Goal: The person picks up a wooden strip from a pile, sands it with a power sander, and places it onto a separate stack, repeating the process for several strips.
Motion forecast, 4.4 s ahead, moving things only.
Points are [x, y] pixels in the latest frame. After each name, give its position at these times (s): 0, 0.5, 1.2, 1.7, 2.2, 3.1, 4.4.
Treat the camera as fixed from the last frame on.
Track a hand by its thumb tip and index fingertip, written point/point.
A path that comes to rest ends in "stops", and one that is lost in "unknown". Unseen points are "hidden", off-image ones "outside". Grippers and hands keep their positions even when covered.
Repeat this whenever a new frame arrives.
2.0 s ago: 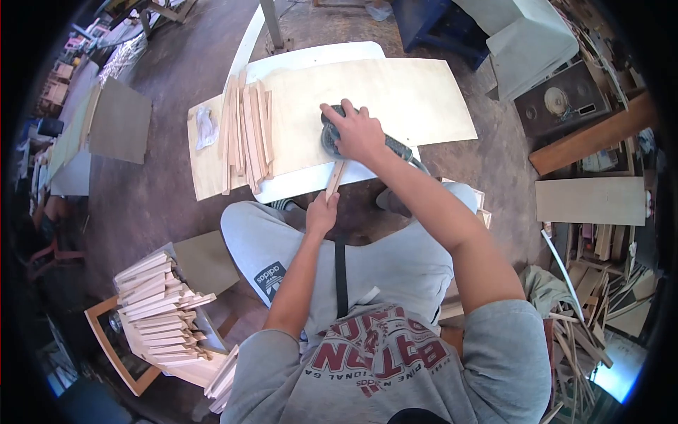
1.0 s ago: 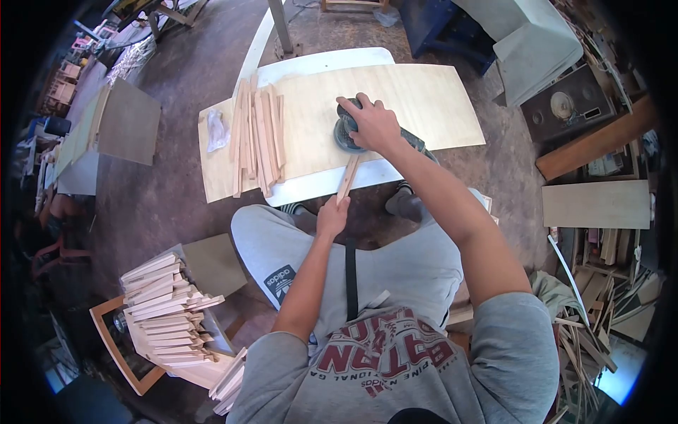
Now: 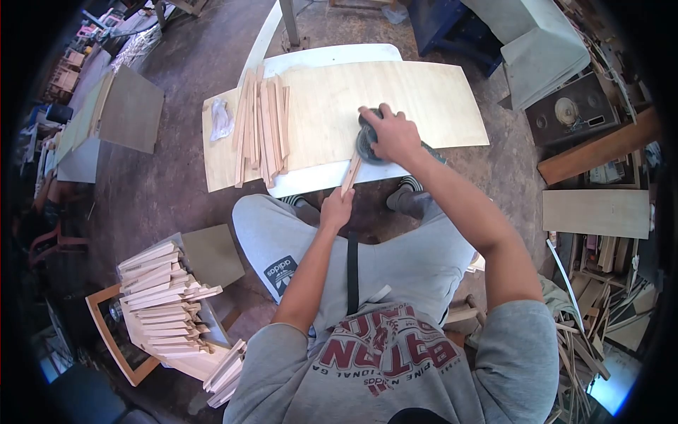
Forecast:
dark green power sander: [375, 139] [357, 135] [414, 117] [429, 123] [379, 139] [346, 135] [347, 133]
pale wooden strip: [353, 170] [351, 172] [338, 152] [365, 132] [342, 166] [343, 176] [344, 173]
left hand: [351, 189]/[345, 195] [351, 189]/[344, 196] [346, 168]/[345, 186] [336, 145]/[331, 140] [342, 186]/[347, 197] stops
right hand: [381, 142]/[362, 111] [361, 140]/[345, 108] [417, 116]/[417, 84] [432, 120]/[435, 92] [386, 144]/[383, 107] [352, 140]/[334, 105] [355, 138]/[343, 101]

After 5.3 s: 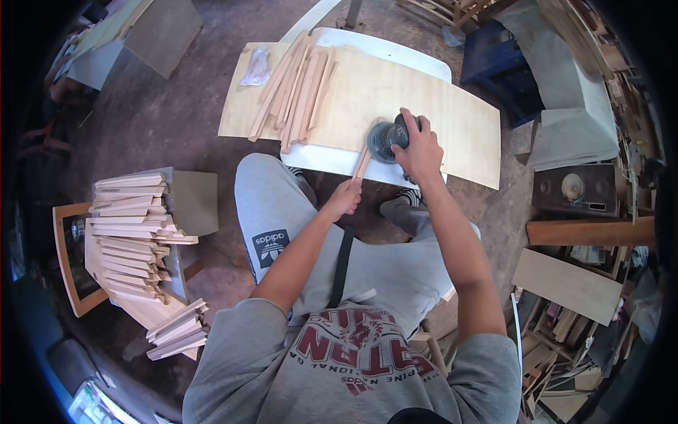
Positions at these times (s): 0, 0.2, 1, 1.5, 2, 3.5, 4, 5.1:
dark green power sander: [391, 139] [387, 123] [423, 134] [422, 139] [420, 142] [387, 122] [391, 124] [379, 117]
pale wooden strip: [362, 166] [364, 163] [274, 128] [127, 291] hidden hidden hidden hidden
left hand: [360, 177]/[359, 192] [361, 177]/[358, 191] [277, 168]/[285, 169] [144, 289]/[135, 292] [299, 125]/[284, 115] [351, 177]/[344, 182] stops
right hand: [397, 150]/[403, 111] [393, 128]/[399, 91] [426, 124]/[438, 93] [428, 131]/[441, 99] [425, 137]/[438, 107] [387, 130]/[378, 91] [393, 131]/[387, 92] [383, 119]/[375, 85]

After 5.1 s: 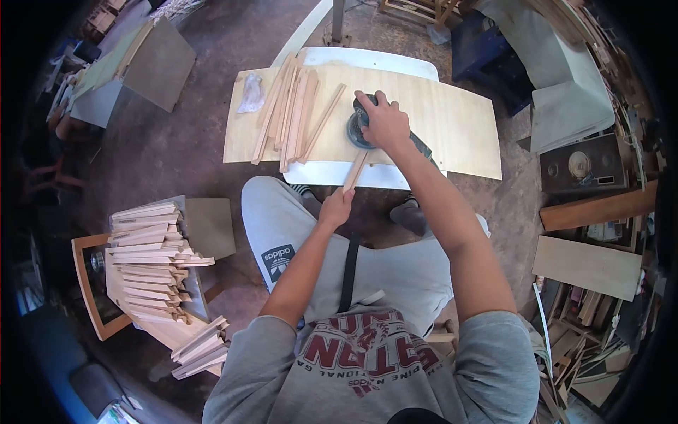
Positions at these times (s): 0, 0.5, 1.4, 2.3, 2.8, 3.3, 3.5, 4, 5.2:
dark green power sander: [367, 126] [377, 122] [374, 146] [429, 129] [451, 145] [425, 142] [392, 154] [370, 141] [373, 135]
pale wooden strip: [358, 163] [360, 163] [355, 173] [346, 148] [360, 146] [361, 174] stops
left hand: [351, 189]/[345, 194] [353, 190]/[345, 197] [352, 191]/[344, 197] [350, 178]/[355, 196] [346, 127]/[351, 118] [357, 187]/[356, 190] [355, 188]/[356, 202] [357, 185]/[356, 201] [368, 196]/[359, 200]
right hand: [371, 128]/[358, 96] [377, 127]/[368, 92] [371, 151]/[358, 119] [435, 126]/[439, 97] [454, 145]/[463, 116] [429, 147]/[434, 113] [399, 164]/[398, 125] [376, 149]/[365, 111] [380, 143]/[373, 106]

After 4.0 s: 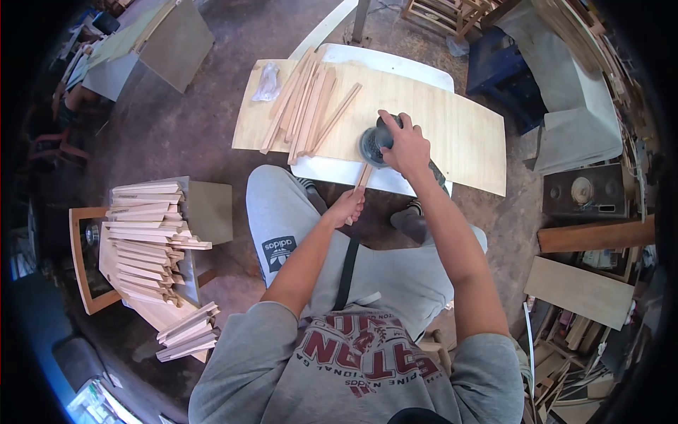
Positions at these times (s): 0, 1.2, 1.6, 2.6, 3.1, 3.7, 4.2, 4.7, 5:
dark green power sander: [382, 143] [386, 138] [385, 137] [428, 146] [430, 148] [428, 153] [429, 156] [402, 155] [383, 171]
pale wooden strip: [364, 178] [365, 175] [363, 177] [165, 166] [139, 265] hidden hidden hidden hidden
pale wooden strip: [336, 118] [336, 118] [336, 118] [336, 118] [336, 118] [339, 114] [360, 152] [361, 153] [366, 167]
left hand: [364, 186]/[361, 201] [373, 197]/[363, 201] [371, 199]/[363, 200] [188, 195]/[199, 194] [154, 248]/[141, 251] [334, 136]/[333, 127] [354, 186]/[342, 181] [358, 185]/[353, 191] [360, 192]/[352, 197]
right hand: [388, 152]/[382, 113] [392, 146]/[389, 109] [391, 150]/[388, 111] [435, 137]/[443, 106] [434, 140]/[445, 110] [433, 153]/[444, 121] [434, 154]/[444, 121] [412, 162]/[412, 121] [392, 180]/[374, 142]

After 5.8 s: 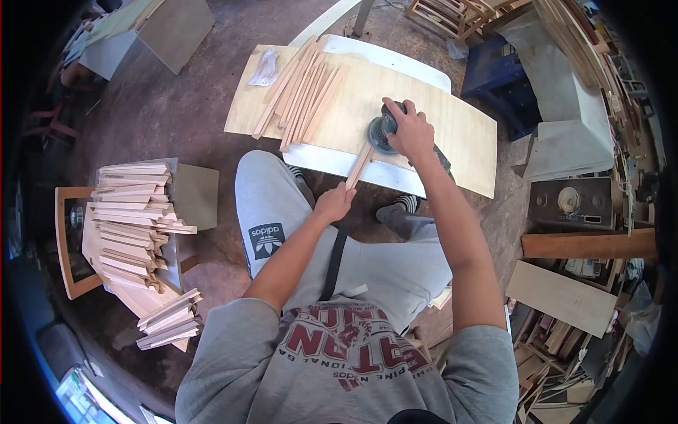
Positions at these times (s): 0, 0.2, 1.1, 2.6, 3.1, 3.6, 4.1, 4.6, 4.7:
dark green power sander: [389, 131] [373, 146] [383, 118] [452, 157] [401, 151] [366, 132] [355, 151] [364, 125] [354, 148]
pale wooden strip: [361, 162] [357, 169] [363, 161] [389, 133] [352, 165] [349, 170] [347, 176] [350, 168] [347, 175]
left hand: [353, 189]/[342, 193] [353, 190]/[342, 193] [352, 189]/[341, 192] [360, 127]/[359, 117] [349, 182]/[348, 190] [356, 186]/[348, 192] stops
right hand: [392, 139]/[383, 103] [378, 156]/[366, 119] [385, 120]/[378, 85] [454, 158]/[466, 132] [406, 158]/[415, 122] [370, 141]/[367, 103] [361, 164]/[350, 124] [369, 132]/[362, 96] [362, 158]/[352, 120]

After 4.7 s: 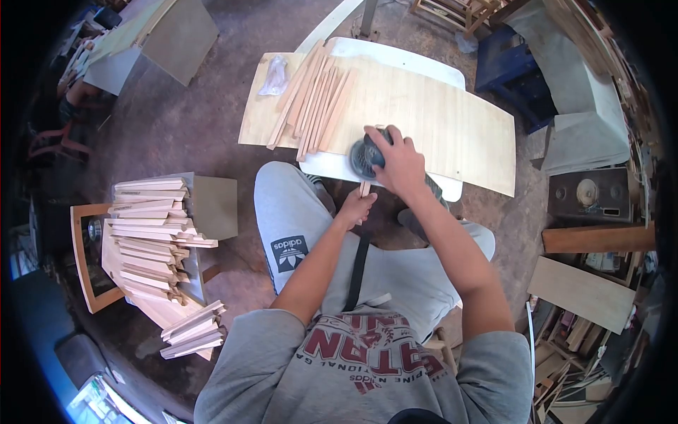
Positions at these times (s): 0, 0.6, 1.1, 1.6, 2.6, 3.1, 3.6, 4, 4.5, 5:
dark green power sander: [372, 156] [385, 138] [427, 147] [437, 150] [436, 150] [436, 149] [428, 157] [392, 161] [393, 152] [402, 141]
pale wooden strip: [367, 182] [365, 175] [260, 136] [136, 267] hidden hidden hidden hidden hidden hidden
pale wooden strip: hidden hidden hidden hidden [329, 109] [346, 120] [372, 158] [372, 174] [376, 170] [379, 168]
left hand: [376, 194]/[370, 198] [375, 193]/[369, 196] [275, 166]/[278, 169] [154, 262]/[141, 268] [323, 137]/[313, 131] [349, 155]/[343, 151] [366, 190]/[361, 189] stops
right hand: [381, 166]/[368, 128] [391, 146]/[387, 107] [431, 140]/[441, 105] [444, 143]/[452, 110] [442, 149]/[451, 116] [443, 149]/[453, 117] [434, 158]/[438, 123] [396, 168]/[381, 132] [402, 156]/[387, 121] [406, 144]/[393, 110]

